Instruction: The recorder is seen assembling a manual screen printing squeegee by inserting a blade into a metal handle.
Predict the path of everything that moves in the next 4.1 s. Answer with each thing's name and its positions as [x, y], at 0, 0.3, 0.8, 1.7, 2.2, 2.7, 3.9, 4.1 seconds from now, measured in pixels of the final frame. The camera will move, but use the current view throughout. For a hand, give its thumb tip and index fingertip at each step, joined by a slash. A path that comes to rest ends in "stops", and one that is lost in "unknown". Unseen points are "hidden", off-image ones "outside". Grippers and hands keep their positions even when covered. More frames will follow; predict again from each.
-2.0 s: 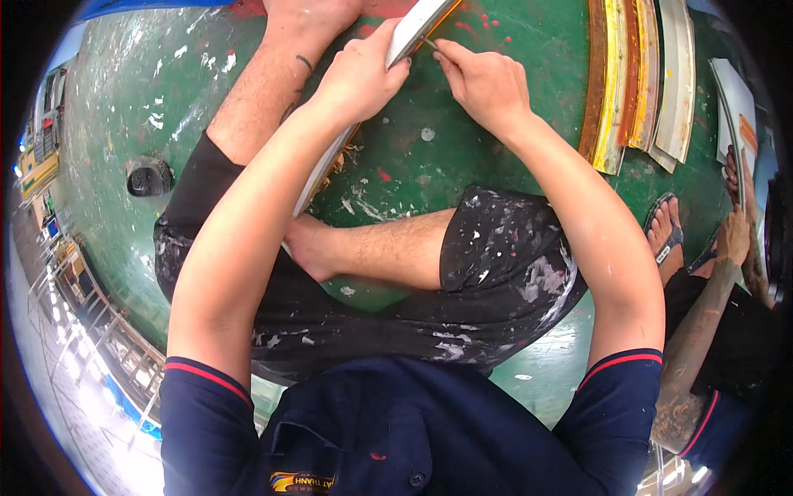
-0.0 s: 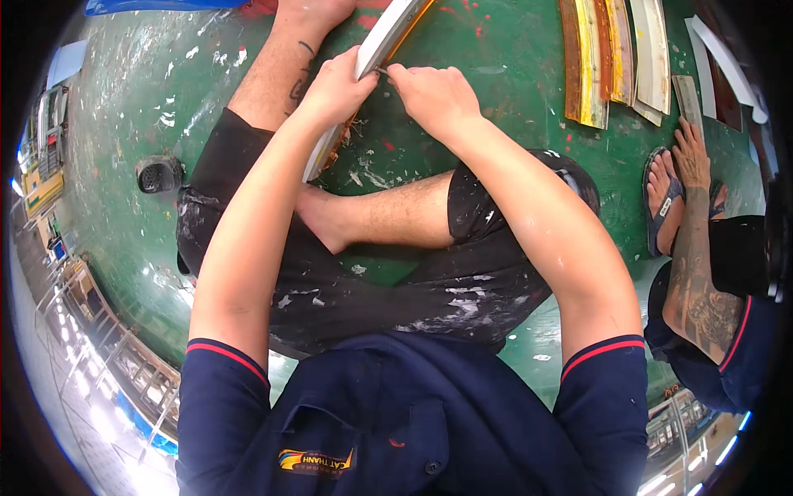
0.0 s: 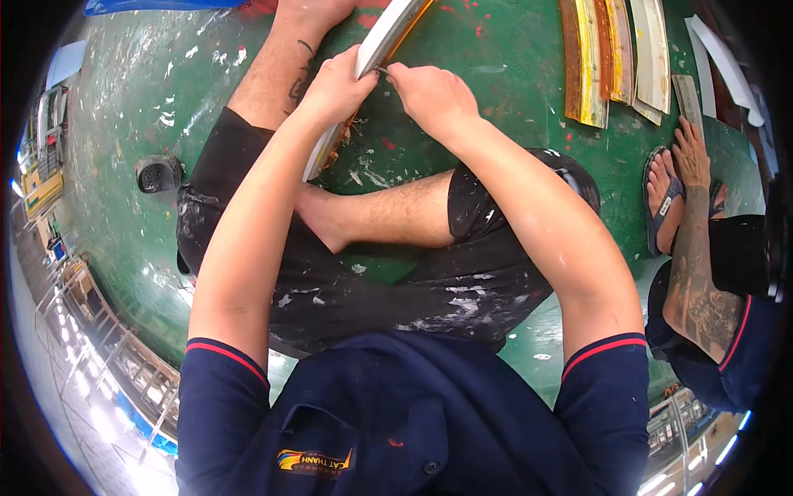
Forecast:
left hand: [376, 74]/[370, 54] [377, 75]/[373, 56] [374, 75]/[370, 56] [364, 77]/[365, 67] [360, 75]/[362, 67] [360, 76]/[358, 71] [369, 75]/[366, 67] [361, 78]/[359, 67]
right hand: [394, 81]/[396, 74] [395, 71]/[387, 87] [400, 79]/[396, 74] [385, 78]/[378, 91] [389, 82]/[389, 83] [387, 76]/[385, 87] [381, 72]/[379, 86] [379, 74]/[384, 94]

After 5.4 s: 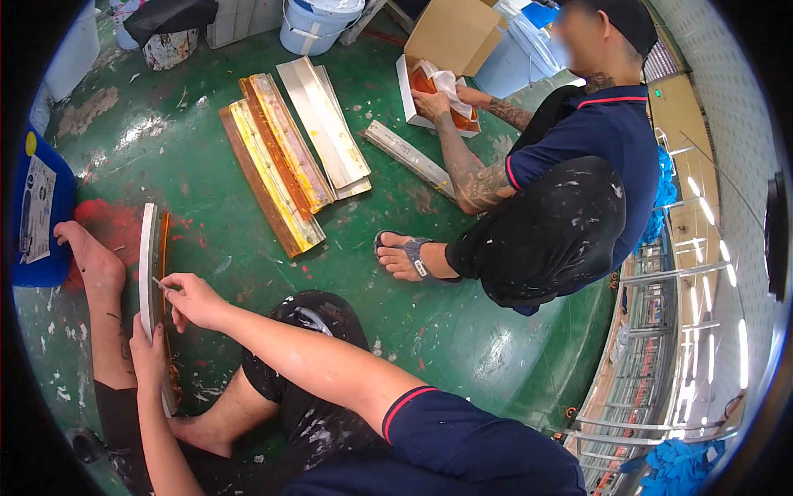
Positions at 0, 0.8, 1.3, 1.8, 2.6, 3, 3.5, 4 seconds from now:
metal-handled squeegee with orange blade: [150, 310] [156, 311] [155, 311] [154, 312] [158, 313] [143, 323] [152, 300] [163, 326]
small metal hex key: [161, 285] [173, 316] [170, 313] [171, 313] [166, 310] [179, 307] [195, 304] [185, 343]
left hand: [158, 325]/[149, 310] [163, 318]/[148, 308] [162, 318]/[149, 308] [162, 318]/[147, 307] [164, 319]/[150, 309] [154, 327]/[140, 312] [151, 337]/[137, 323] [172, 349]/[156, 330]
right hand: [170, 290]/[164, 295] [184, 322]/[181, 310] [182, 321]/[181, 309] [183, 320]/[178, 306] [172, 314]/[171, 310] [162, 323]/[162, 323] [193, 324]/[190, 326] [194, 352]/[193, 344]

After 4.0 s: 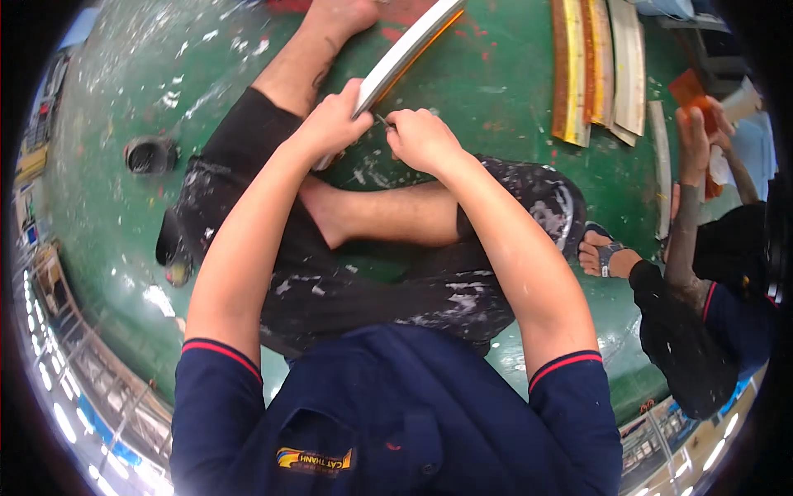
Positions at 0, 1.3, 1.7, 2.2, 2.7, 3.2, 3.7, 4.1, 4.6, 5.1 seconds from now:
metal-handled squeegee with orange blade: [370, 91] [351, 101] [355, 106] [355, 105] [374, 88] [370, 77] [379, 75] [369, 81] [357, 83] [350, 105]
small metal hex key: [383, 120] [353, 118] [362, 124] [361, 125] [375, 117] [354, 121] [379, 121] [383, 122] [373, 124] [362, 126]
left hand: [363, 116]/[356, 90] [349, 87]/[350, 87] [352, 86]/[354, 93] [352, 83]/[353, 91] [363, 84]/[362, 80] [348, 92]/[351, 97] [353, 110]/[349, 90] [348, 120]/[336, 102] [346, 118]/[330, 90] [351, 125]/[334, 106]
right hand: [388, 133]/[388, 127] [365, 127]/[364, 118] [366, 120]/[357, 135] [376, 130]/[377, 127] [386, 126]/[390, 125] [356, 123]/[355, 136] [381, 131]/[378, 130] [385, 132]/[386, 126] [376, 138]/[379, 135] [373, 137]/[376, 128]

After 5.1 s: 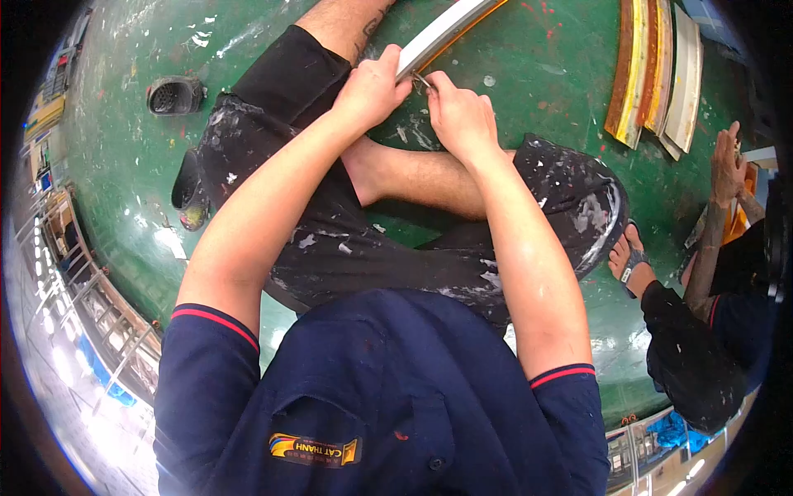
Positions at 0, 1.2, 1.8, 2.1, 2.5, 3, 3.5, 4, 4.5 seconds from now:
metal-handled squeegee with orange blade: [413, 57] [421, 56] [416, 57] [413, 57] [415, 59] [422, 56] [434, 53] [418, 42] [407, 40]
small metal hex key: [423, 81] [426, 75] [421, 72] [416, 73] [421, 74] [431, 77] [430, 76] [409, 73] [397, 78]
left hand: [410, 78]/[395, 55] [414, 78]/[396, 55] [413, 76]/[396, 57] [409, 77]/[394, 57] [410, 81]/[396, 61] [413, 80]/[397, 60] [419, 79]/[407, 59] [392, 76]/[386, 50] [390, 73]/[384, 55]
right hand: [433, 94]/[437, 86] [438, 91]/[440, 80] [438, 94]/[436, 81] [427, 89]/[429, 79] [426, 74]/[420, 87] [439, 83]/[437, 83] [441, 86]/[441, 87] [414, 74]/[406, 88] [418, 78]/[406, 81]

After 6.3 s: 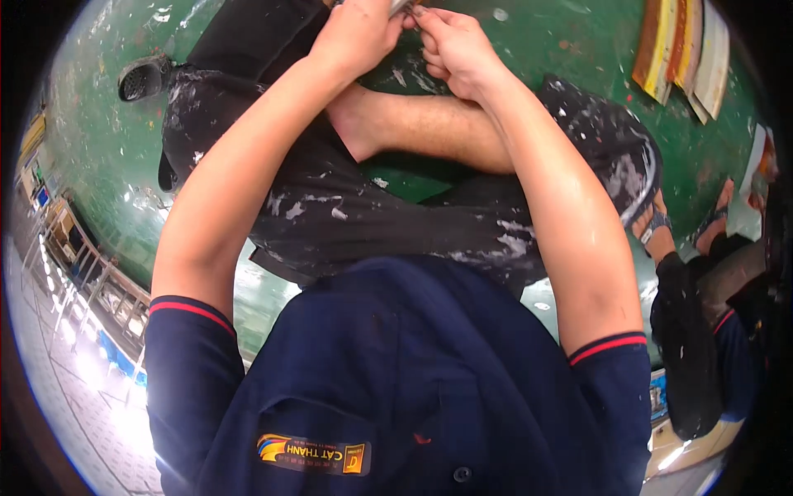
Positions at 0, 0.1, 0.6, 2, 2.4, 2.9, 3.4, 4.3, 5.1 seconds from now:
metal-handled squeegee with orange blade: [398, 5] [389, 9] outside [393, 14] [383, 24] [370, 37] [358, 49] [366, 34] [361, 35]
small metal hex key: [411, 10] [403, 11] [418, 9] [407, 16] [415, 29] [389, 43] [364, 58] [369, 50] [357, 56]
left hand: [396, 10]/outside [395, 13]/outside [398, 6]/outside [392, 15]/outside outside outside outside outside outside
right hand: [416, 10]/[405, 28] [411, 9]/[397, 24] [424, 21]/[427, 15] [414, 12]/[418, 17] [410, 42]/[410, 35] [402, 79]/[393, 73] [389, 69]/[389, 67] [397, 72]/[391, 59] [381, 71]/[382, 63]

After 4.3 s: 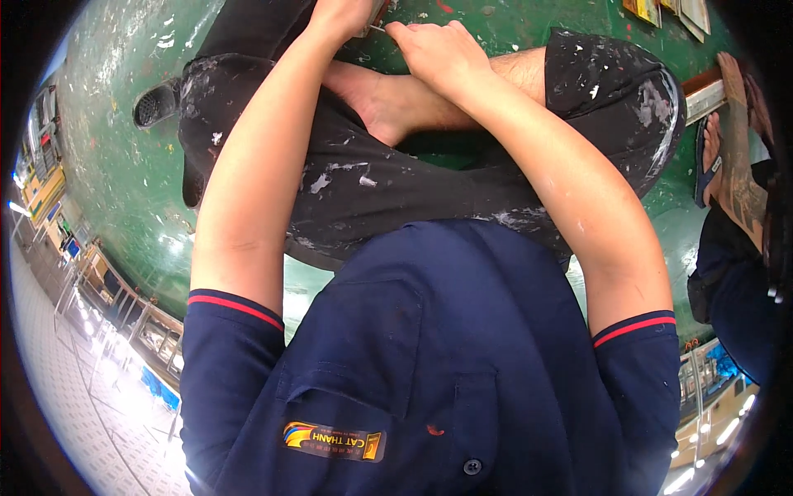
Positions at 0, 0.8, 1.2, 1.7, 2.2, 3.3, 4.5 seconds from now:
small metal hex key: [378, 29] [368, 36] [371, 43] [378, 32] [382, 32] [375, 34] [384, 28]
right hand: [409, 45]/[401, 35] [394, 45]/[393, 40] [402, 29]/[396, 38] [404, 33]/[400, 34] [387, 24]/[382, 40] [400, 38]/[392, 40] [399, 25]/[392, 23]

